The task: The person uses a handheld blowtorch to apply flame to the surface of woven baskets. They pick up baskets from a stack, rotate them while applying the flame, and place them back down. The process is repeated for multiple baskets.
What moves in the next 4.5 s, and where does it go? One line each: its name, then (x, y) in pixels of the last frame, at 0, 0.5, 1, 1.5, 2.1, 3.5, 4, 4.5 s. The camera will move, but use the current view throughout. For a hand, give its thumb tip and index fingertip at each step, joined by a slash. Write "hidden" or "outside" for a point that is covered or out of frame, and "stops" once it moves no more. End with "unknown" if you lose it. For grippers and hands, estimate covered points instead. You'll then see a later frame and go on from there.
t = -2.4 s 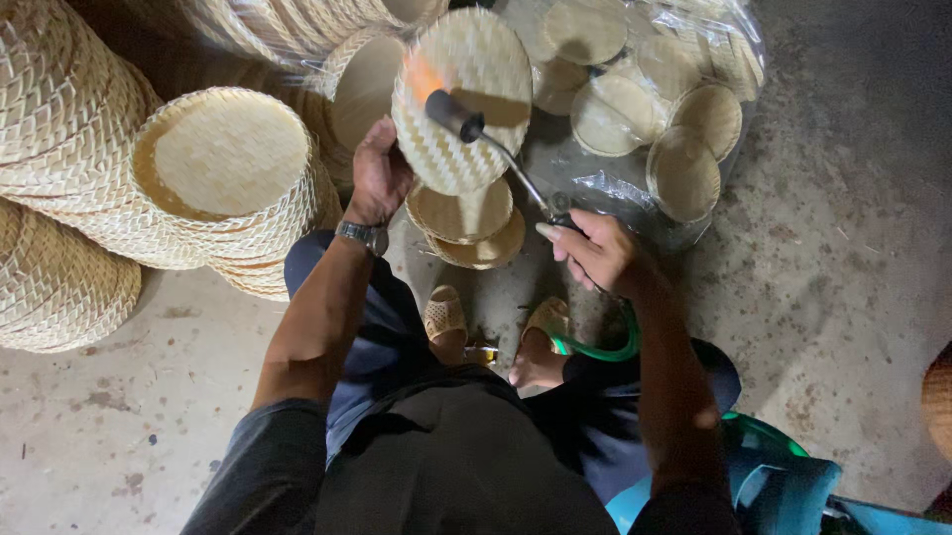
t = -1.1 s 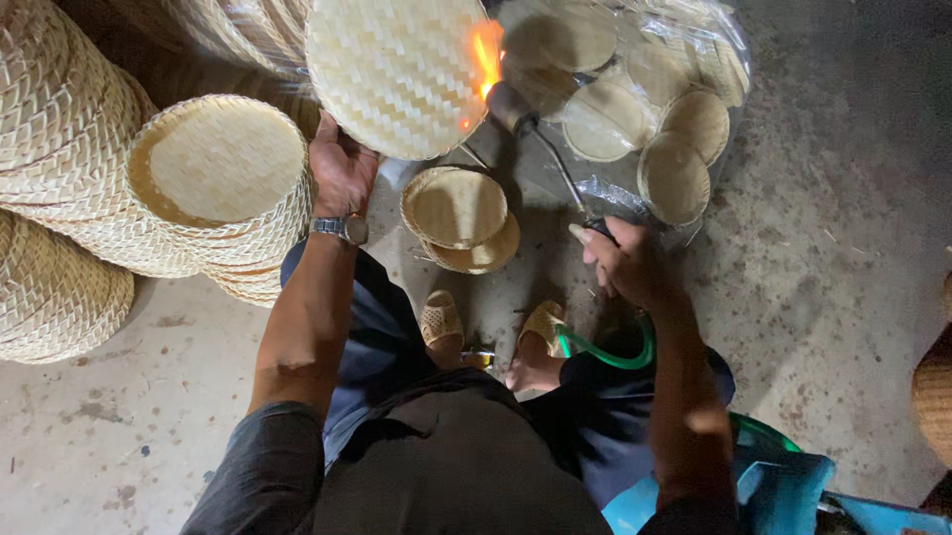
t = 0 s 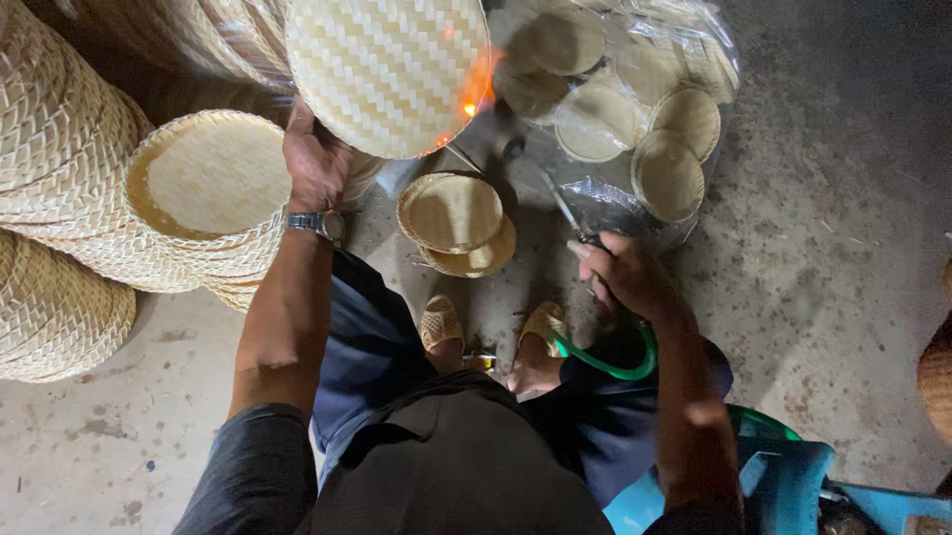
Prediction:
gas blowtorch with green hose: (553, 189) (584, 167) (578, 177) (570, 148) (582, 149) (577, 150) (632, 126) (628, 132)
round woven bamboo basket: (390, 62) (394, 76) (404, 97) (447, 114) (444, 92) (202, 159) (202, 172) (202, 172)
left hand: (299, 99)/(314, 77) (293, 73)/(312, 62) (299, 72)/(316, 71) (366, 108)/(379, 110) (368, 92)/(375, 87) (262, 210)/(259, 198) (432, 238)/(427, 219) (426, 238)/(423, 252)
right hand: (579, 247)/(592, 273) (612, 236)/(609, 251) (601, 228)/(611, 255) (584, 206)/(593, 232) (589, 204)/(599, 231) (596, 207)/(601, 232) (628, 184)/(624, 195) (620, 187)/(619, 216)

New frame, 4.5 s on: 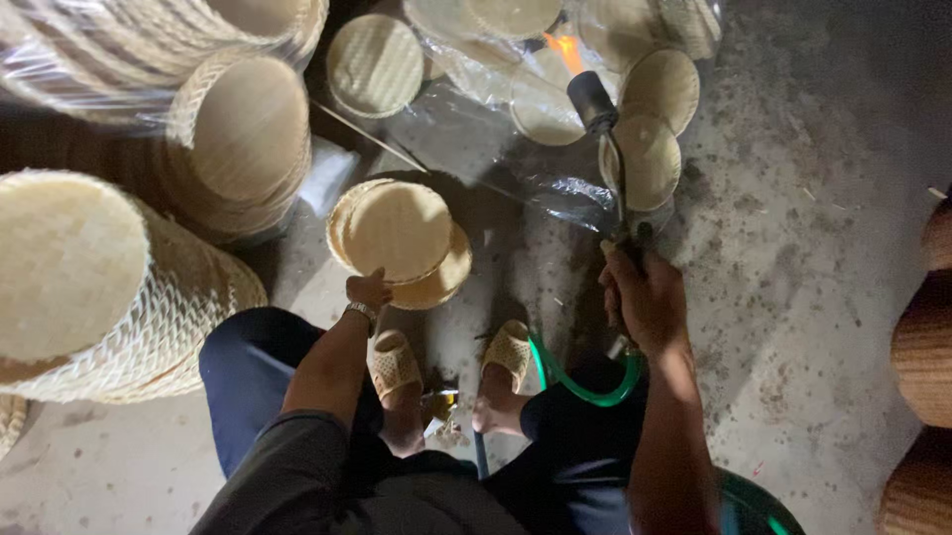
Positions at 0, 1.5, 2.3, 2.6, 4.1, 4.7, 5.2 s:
gas blowtorch with green hose: (619, 178) (528, 256) (543, 218) (517, 209) (589, 192) (588, 194) (581, 210)
round woven bamboo basket: (397, 232) (339, 122) (363, 149) (397, 172) (423, 189) (475, 278) (449, 228)
left hand: (386, 259)/(385, 275) (301, 197)/(289, 193) (300, 204)/(281, 203) (332, 211)/(313, 206) (384, 276)/(380, 257) (343, 249)/(357, 213) (362, 212)/(367, 207)
right hand: (610, 249)/(609, 281) (545, 315)/(562, 335) (558, 284)/(575, 310) (536, 271)/(544, 285) (538, 257)/(551, 268) (569, 283)/(593, 283) (588, 282)/(580, 291)

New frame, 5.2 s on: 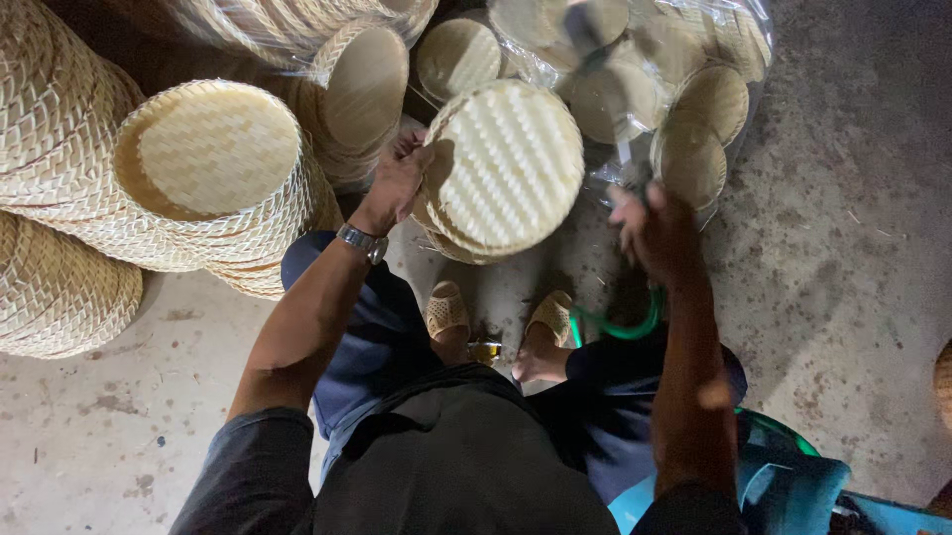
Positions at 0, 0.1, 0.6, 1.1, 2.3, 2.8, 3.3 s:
gas blowtorch with green hose: (622, 131) (556, 171) (538, 166) (521, 187) (575, 132) (580, 139) (547, 176)
round woven bamboo basket: (503, 166) (489, 152) (462, 115) (397, 53) (401, 59) (406, 66) (395, 57)
left hand: (431, 147)/(435, 144) (425, 141)/(430, 136) (394, 134)/(393, 124) (327, 90)/(322, 83) (334, 109)/(328, 95) (334, 110)/(330, 100) (342, 122)/(338, 113)
right hand: (624, 193)/(616, 206) (595, 220)/(595, 235) (549, 227)/(559, 242) (542, 250)/(543, 256) (587, 188)/(602, 212) (594, 199)/(610, 223) (564, 241)/(576, 262)

